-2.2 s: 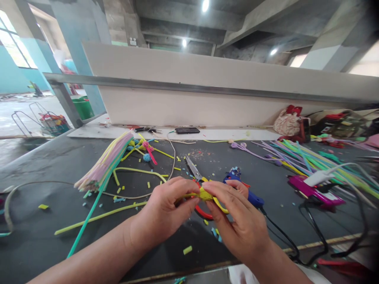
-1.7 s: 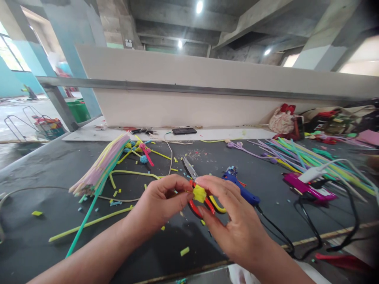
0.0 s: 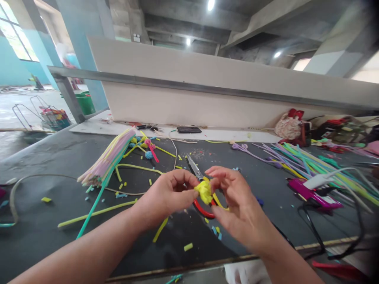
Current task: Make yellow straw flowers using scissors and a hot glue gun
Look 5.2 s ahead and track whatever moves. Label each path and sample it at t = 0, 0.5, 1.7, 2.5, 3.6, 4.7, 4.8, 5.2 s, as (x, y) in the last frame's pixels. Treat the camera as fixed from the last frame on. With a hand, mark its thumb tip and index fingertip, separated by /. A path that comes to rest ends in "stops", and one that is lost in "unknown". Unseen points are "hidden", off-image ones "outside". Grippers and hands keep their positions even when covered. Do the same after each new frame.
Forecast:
yellow pipe-cleaner flower with stem: (204, 190) (208, 198) (202, 193) (210, 206) (207, 207) (205, 199) stops
left hand: (200, 194)/(197, 191) (206, 200)/(198, 190) (197, 202)/(196, 192) (211, 209)/(201, 189) (195, 212)/(200, 182) (194, 207)/(214, 188) (194, 206)/(215, 190) (194, 209)/(216, 193)
right hand: (212, 205)/(213, 178) (208, 208)/(205, 194) (203, 201)/(202, 184) (212, 213)/(201, 206) (206, 210)/(207, 211) (201, 201)/(203, 196) stops

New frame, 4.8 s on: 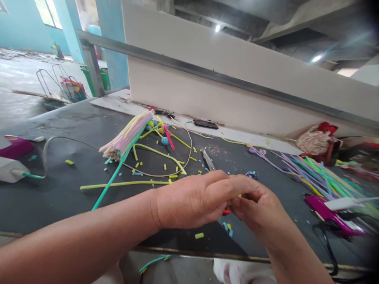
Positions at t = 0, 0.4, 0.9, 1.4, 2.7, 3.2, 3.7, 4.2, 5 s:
yellow pipe-cleaner flower with stem: (237, 197) (236, 196) (228, 204) (228, 199) (206, 202) (209, 201) (233, 180) (213, 195) (214, 199)
left hand: (224, 201)/(255, 190) (222, 203)/(254, 193) (220, 202)/(253, 193) (218, 204)/(231, 173) (193, 209)/(204, 168) (194, 205)/(202, 165) (200, 225)/(210, 232) (209, 205)/(206, 201) (208, 205)/(202, 203)
right hand: (229, 197)/(227, 193) (228, 196)/(227, 195) (226, 195)/(227, 195) (220, 199)/(225, 198) (199, 208)/(203, 202) (203, 207)/(208, 201) (236, 183)/(238, 181) (218, 200)/(216, 194) (209, 205)/(212, 200)

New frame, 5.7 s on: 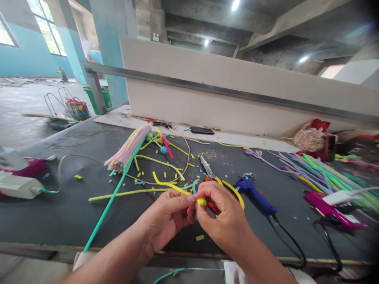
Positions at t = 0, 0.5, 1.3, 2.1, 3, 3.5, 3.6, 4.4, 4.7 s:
yellow pipe-cleaner flower with stem: (201, 202) (202, 204) (198, 201) (202, 206) (197, 205) (203, 179) (221, 173) (223, 178) (223, 179)
left hand: (195, 199)/(198, 205) (197, 200)/(200, 206) (192, 197)/(194, 201) (197, 202)/(195, 201) (195, 199)/(194, 199) (202, 173)/(200, 174) (216, 168)/(213, 169) (221, 173)/(218, 174) (219, 173)/(215, 172)
right hand: (203, 205)/(199, 203) (204, 206)/(201, 205) (205, 210)/(206, 183) (204, 211)/(201, 211) (199, 217)/(194, 200) (221, 190)/(220, 183) (238, 183)/(230, 179) (224, 182)/(227, 186) (237, 181)/(227, 185)

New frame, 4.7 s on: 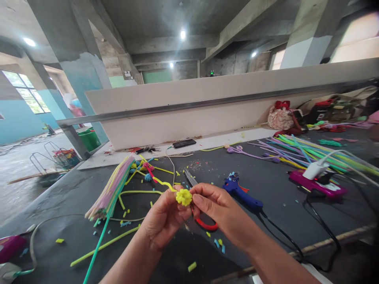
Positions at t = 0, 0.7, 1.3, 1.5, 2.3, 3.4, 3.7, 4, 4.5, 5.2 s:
yellow pipe-cleaner flower with stem: (184, 197) (189, 205) (191, 207) (190, 206) (192, 209) (194, 191) (197, 189) (192, 195) stops
left hand: (181, 192)/(182, 191) (185, 200)/(186, 199) (193, 203)/(191, 201) (192, 202)/(191, 202) (193, 202)/(192, 203) (190, 197)/(193, 194) (190, 202)/(194, 195) (187, 200)/(193, 195) (190, 202)/(196, 204) (190, 201)/(193, 197)
right hand: (189, 198)/(188, 202) (195, 201)/(195, 211) (192, 209)/(199, 208) (190, 209)/(198, 208) (204, 206)/(194, 213) (193, 193)/(193, 188) (197, 188)/(198, 184) (193, 192)/(195, 192) stops

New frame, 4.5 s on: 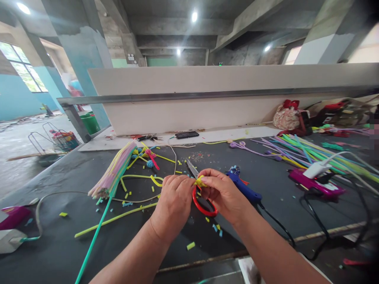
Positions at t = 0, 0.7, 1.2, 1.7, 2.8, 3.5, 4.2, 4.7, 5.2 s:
yellow pipe-cleaner flower with stem: (199, 182) (198, 183) (199, 182) (190, 171) (193, 175) (195, 174) (198, 176) (192, 180) (192, 180)
left hand: (195, 188)/(200, 190) (195, 187)/(198, 184) (194, 188)/(198, 193) (190, 178)/(188, 178) (191, 182)/(189, 178) (190, 184)/(194, 183) (200, 182)/(201, 170) (194, 184)/(193, 179) (193, 186)/(194, 176)
right hand: (201, 178)/(202, 179) (199, 178)/(201, 180) (198, 179)/(198, 180) (194, 181)/(191, 173) (194, 181)/(191, 181) (193, 181)/(192, 185) (201, 178)/(196, 188) (192, 185)/(189, 196) (194, 184)/(186, 194)

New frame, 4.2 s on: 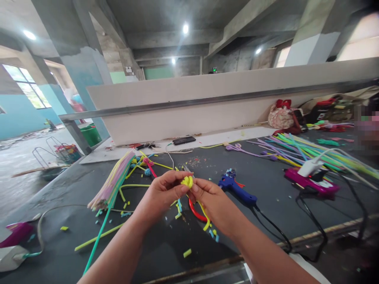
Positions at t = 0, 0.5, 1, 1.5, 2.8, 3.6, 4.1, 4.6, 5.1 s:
yellow pipe-cleaner flower with stem: (188, 182) (183, 186) (183, 187) (182, 186) (187, 191) (185, 188) (180, 192) (186, 183) (184, 186)
left hand: (189, 188)/(190, 176) (184, 190)/(185, 185) (184, 192)/(185, 182) (185, 193)/(183, 184) (178, 190)/(178, 195) (180, 192)/(179, 195) (175, 192)/(171, 197) (178, 189)/(178, 189) (181, 187)/(181, 191)
right hand: (190, 184)/(187, 194) (183, 191)/(181, 202) (185, 190)/(179, 200) (184, 190)/(183, 202) (189, 191)/(188, 200) (187, 190)/(185, 200) (184, 195)/(183, 206) (187, 187)/(182, 190) (186, 190)/(184, 196)

